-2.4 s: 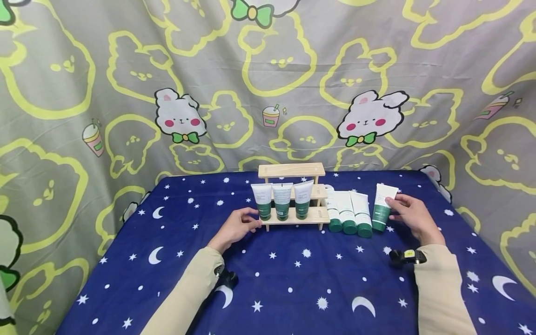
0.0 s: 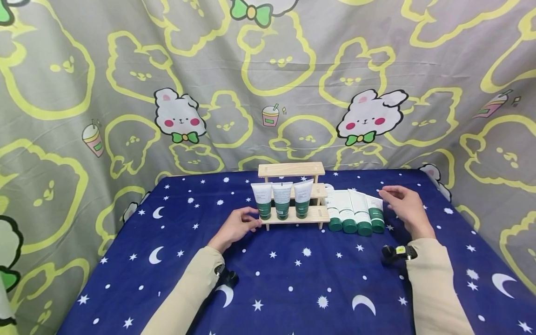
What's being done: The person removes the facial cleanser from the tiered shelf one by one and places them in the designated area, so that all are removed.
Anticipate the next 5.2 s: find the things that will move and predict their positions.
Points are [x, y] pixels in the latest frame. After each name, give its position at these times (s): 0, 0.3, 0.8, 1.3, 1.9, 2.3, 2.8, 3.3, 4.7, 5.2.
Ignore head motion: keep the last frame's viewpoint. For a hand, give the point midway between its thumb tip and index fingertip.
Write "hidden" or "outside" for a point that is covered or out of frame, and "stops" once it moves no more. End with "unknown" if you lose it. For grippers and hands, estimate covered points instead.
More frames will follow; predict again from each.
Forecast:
white and green cleanser tube: [302, 199] [302, 199] [302, 199] [302, 199] [302, 199] [303, 199] [304, 200] [313, 194] [375, 176] [390, 183]
right hand: [384, 190] [383, 181] [359, 173] [329, 180] [310, 190] [307, 194] [307, 196] [318, 189] [386, 172] [403, 176]

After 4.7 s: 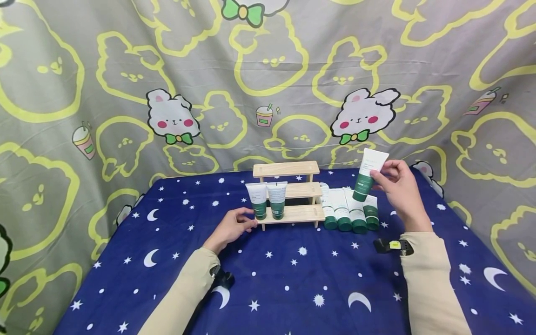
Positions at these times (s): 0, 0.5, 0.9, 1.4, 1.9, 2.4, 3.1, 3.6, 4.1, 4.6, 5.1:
white and green cleanser tube: [368, 174] [383, 181] [389, 193] [387, 203] [386, 211] stops
right hand: [379, 170] [396, 174] [398, 186] [397, 195] [394, 202] [392, 206] [393, 204] [395, 190] [382, 173] [349, 169] [308, 186]

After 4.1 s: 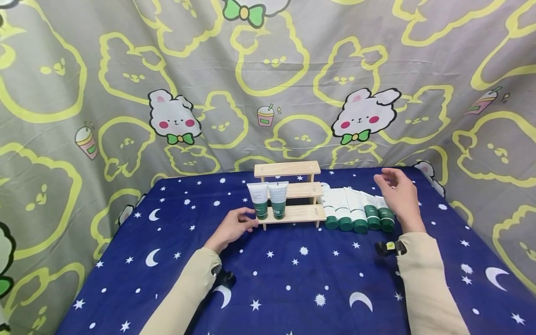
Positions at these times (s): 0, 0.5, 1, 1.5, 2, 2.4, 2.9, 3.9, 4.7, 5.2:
white and green cleanser tube: [278, 200] [278, 200] [278, 200] [278, 200] [278, 200] [279, 201] [281, 199] [330, 178] [396, 170] [411, 183]
right hand: [383, 173] [350, 169] [309, 186] [287, 200] [282, 198] [281, 199] [285, 198] [335, 176] [407, 170] [423, 181]

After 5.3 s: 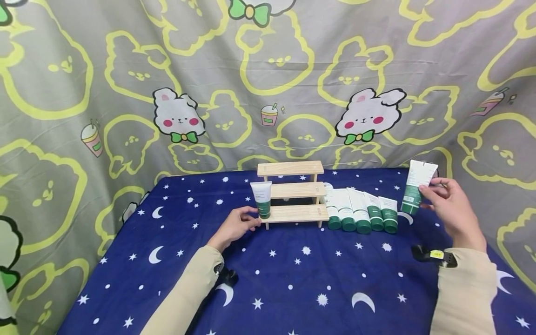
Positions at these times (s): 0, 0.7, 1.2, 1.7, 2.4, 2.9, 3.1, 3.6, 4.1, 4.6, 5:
white and green cleanser tube: [417, 187] [416, 208] [407, 215] stops
right hand: [430, 185] [423, 207] [415, 213] [414, 215] [417, 204] [387, 186] [375, 183] [337, 176] [293, 183] [272, 190] [265, 195]

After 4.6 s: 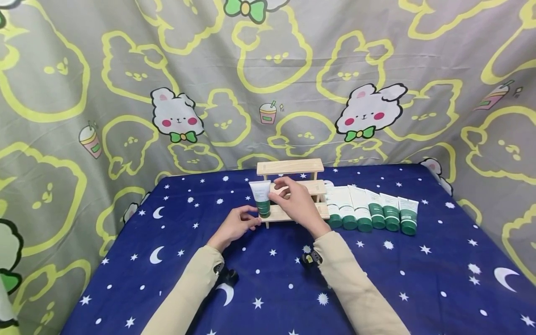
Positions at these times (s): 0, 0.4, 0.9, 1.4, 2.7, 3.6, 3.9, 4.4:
white and green cleanser tube: [262, 199] [262, 199] [267, 197] [294, 192] [384, 175] [424, 203] [423, 211] hidden
right hand: [271, 189] [263, 194] [268, 196] [295, 190] [396, 166] [440, 194] [440, 203] unknown

